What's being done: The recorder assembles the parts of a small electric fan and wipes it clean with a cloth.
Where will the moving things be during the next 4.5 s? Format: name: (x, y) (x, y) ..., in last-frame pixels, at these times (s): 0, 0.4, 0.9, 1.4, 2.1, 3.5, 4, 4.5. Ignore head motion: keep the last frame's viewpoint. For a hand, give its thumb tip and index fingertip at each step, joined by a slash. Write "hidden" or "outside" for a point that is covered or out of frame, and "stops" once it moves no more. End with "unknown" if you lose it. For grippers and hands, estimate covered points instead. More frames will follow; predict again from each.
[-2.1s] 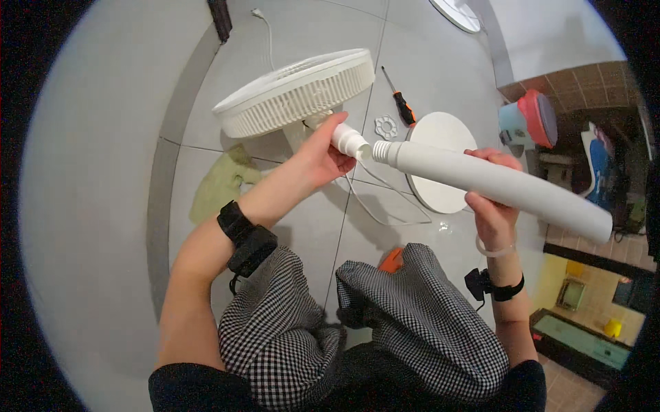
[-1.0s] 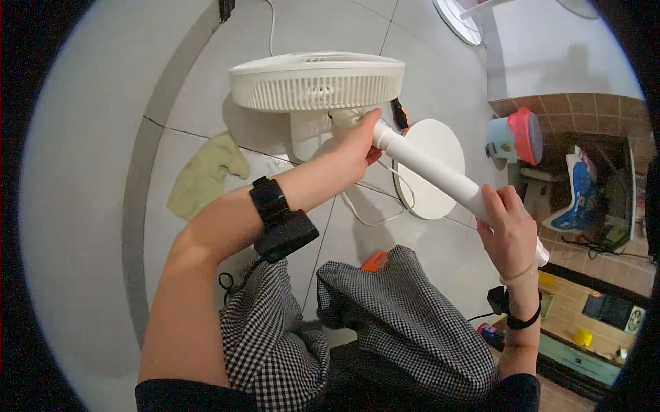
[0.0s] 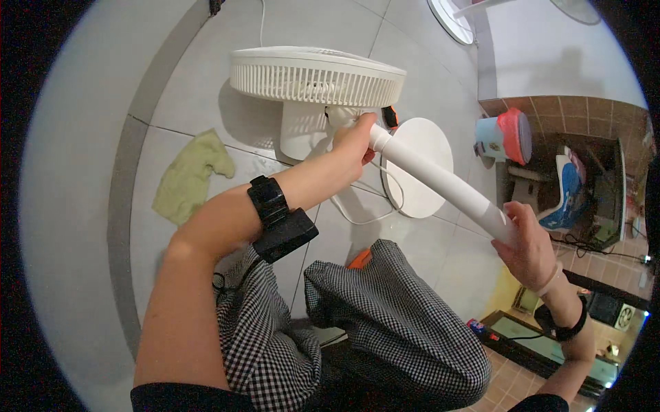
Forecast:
white fan head with grille and motor: (315, 84) (320, 82) (324, 84) (321, 85) (319, 87) (322, 45) (331, 58) (314, 50)
white fan pole: (450, 186) (450, 197) (462, 203) (458, 205) (455, 203) (326, 157) (327, 128) (318, 144)
green cloth: (192, 174) (192, 174) (192, 174) (192, 174) (192, 174) (217, 170) (341, 177) (329, 192)
left hand: (372, 113)/(372, 126) (378, 114)/(374, 125) (380, 110)/(376, 122) (372, 109)/(375, 122) (371, 110)/(373, 122) (196, 169)/(183, 165) (381, 229)/(386, 206) (335, 227)/(329, 214)
right hand: (498, 248)/(507, 207) (494, 252)/(503, 221) (520, 283)/(522, 219) (517, 288)/(516, 247) (506, 282)/(529, 236) (332, 231)/(334, 207) (346, 170)/(325, 160) (329, 209)/(333, 177)

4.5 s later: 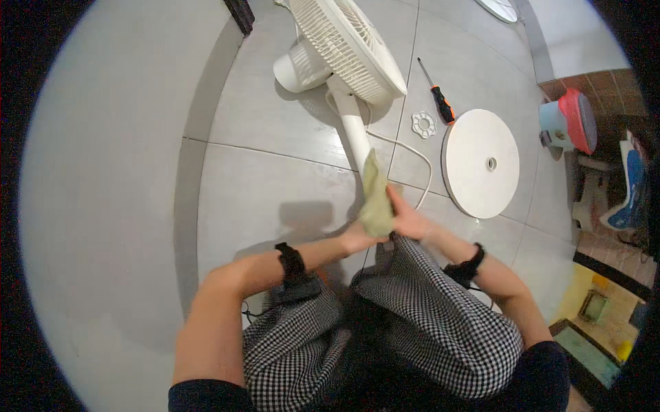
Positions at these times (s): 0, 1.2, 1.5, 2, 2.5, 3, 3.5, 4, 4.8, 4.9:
white fan head with grille and motor: (340, 51) (332, 31) (330, 31) (338, 28) (331, 26) (329, 13) (329, 8) (322, 41) outside outside
white fan pole: (362, 149) (344, 124) (343, 123) (359, 158) (349, 137) (352, 139) (357, 154) (341, 190) hidden hidden
green cloth: (375, 201) (355, 161) (355, 170) (330, 72) (367, 173) (335, 80) (342, 102) (329, 111) hidden hidden
left hand: (385, 236)/(381, 222) (385, 220)/(380, 210) (391, 221)/(386, 210) (390, 210)/(372, 201) (388, 212)/(376, 200) (381, 183)/(373, 183) (395, 213)/(376, 199) (367, 264)/(358, 239) (143, 97)/(191, 63) (151, 101)/(194, 66)
right hand: (374, 219)/(379, 184) (352, 161)/(340, 163) (350, 175)/(349, 155) (325, 58)/(317, 64) (358, 182)/(350, 172) (326, 74)/(332, 75) (326, 98)/(326, 98) (315, 105)/(309, 102) (368, 109)/(360, 78) (374, 110)/(366, 79)

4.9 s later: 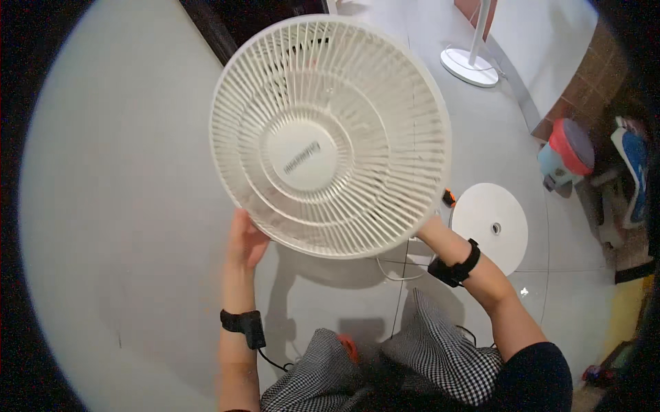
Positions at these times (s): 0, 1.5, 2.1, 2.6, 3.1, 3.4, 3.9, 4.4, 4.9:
white fan head with grille and motor: (329, 139) (227, 158) (301, 163) (303, 160) (318, 177) (319, 188) (340, 205) (352, 211) (332, 178)
white fan pole: hidden (342, 270) hidden hidden (373, 155) (365, 169) (394, 136) (413, 144) (393, 161)
green cloth: hidden (390, 269) (351, 213) (400, 170) (352, 220) (389, 152) (334, 159) (350, 154) (298, 225)
left hand: (237, 206)/(260, 185) (188, 174)/(139, 115) (300, 230)/(241, 172) (296, 209)/(236, 157) (314, 224)/(278, 180) (314, 232)/(275, 197) (334, 249)/(303, 214) (346, 256)/(317, 218) (313, 225)/(291, 198)
right hand: (381, 210)/(373, 189) (378, 259)/(367, 234) (357, 211)/(363, 169) (361, 151)/(355, 147) (353, 228)/(346, 197) (383, 157)/(376, 153) (340, 156)/(334, 157) (358, 155)/(359, 164) (316, 251)/(292, 212)

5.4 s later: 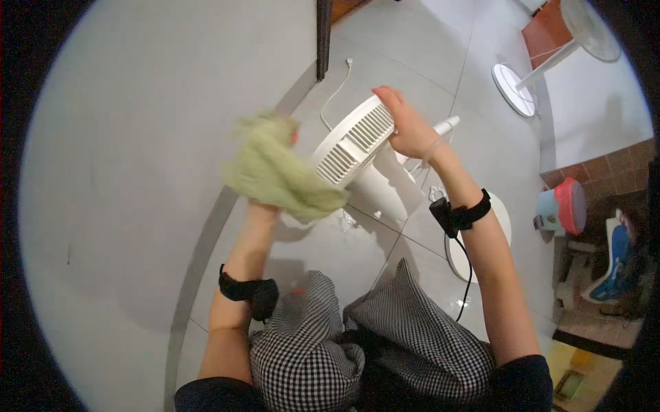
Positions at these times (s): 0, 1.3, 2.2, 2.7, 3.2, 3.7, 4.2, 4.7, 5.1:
white fan head with grille and motor: (356, 149) (372, 180) (383, 171) (387, 172) (399, 199) (398, 194) (407, 196) (423, 174) (441, 116)
white fan pole: (441, 130) hidden (422, 107) (420, 106) (410, 98) (414, 105) (418, 117) hidden hidden
green cloth: (276, 173) (411, 146) (332, 201) (332, 206) (380, 140) (428, 181) (305, 232) (300, 225) (297, 218)
left hand: (290, 144)/(277, 115) (378, 133)/(370, 111) (310, 199)/(315, 193) (302, 193)/(319, 189) (396, 111)/(398, 117) (439, 239)/(450, 221) (306, 230)/(300, 209) (337, 220)/(336, 194) (341, 228)/(337, 203)
right hand: (383, 127)/(373, 91) (393, 131)/(389, 90) (438, 175)/(441, 150) (448, 164)/(438, 161) (463, 213)/(460, 184) (470, 202)/(463, 184) (472, 196)/(457, 189) (545, 167)/(511, 158) (585, 154)/(546, 124)

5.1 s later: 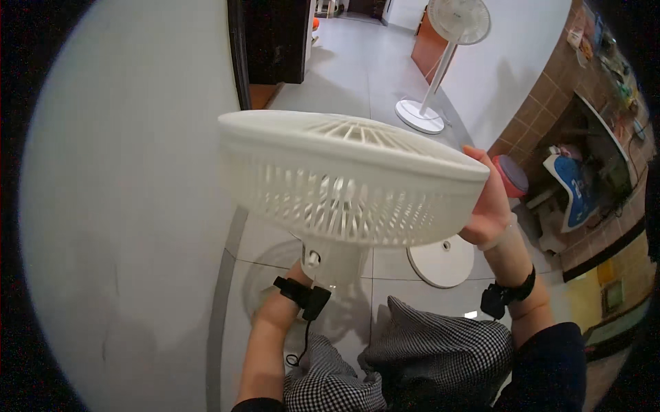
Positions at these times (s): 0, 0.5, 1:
white fan head with grille and motor: (349, 183) (375, 158) (349, 111)
left hand: (313, 302)/(302, 283) (371, 221)/(362, 203) (353, 205)/(345, 182)
right hand: (470, 147)/(424, 149) (465, 161)/(429, 157) (478, 137)/(432, 145)

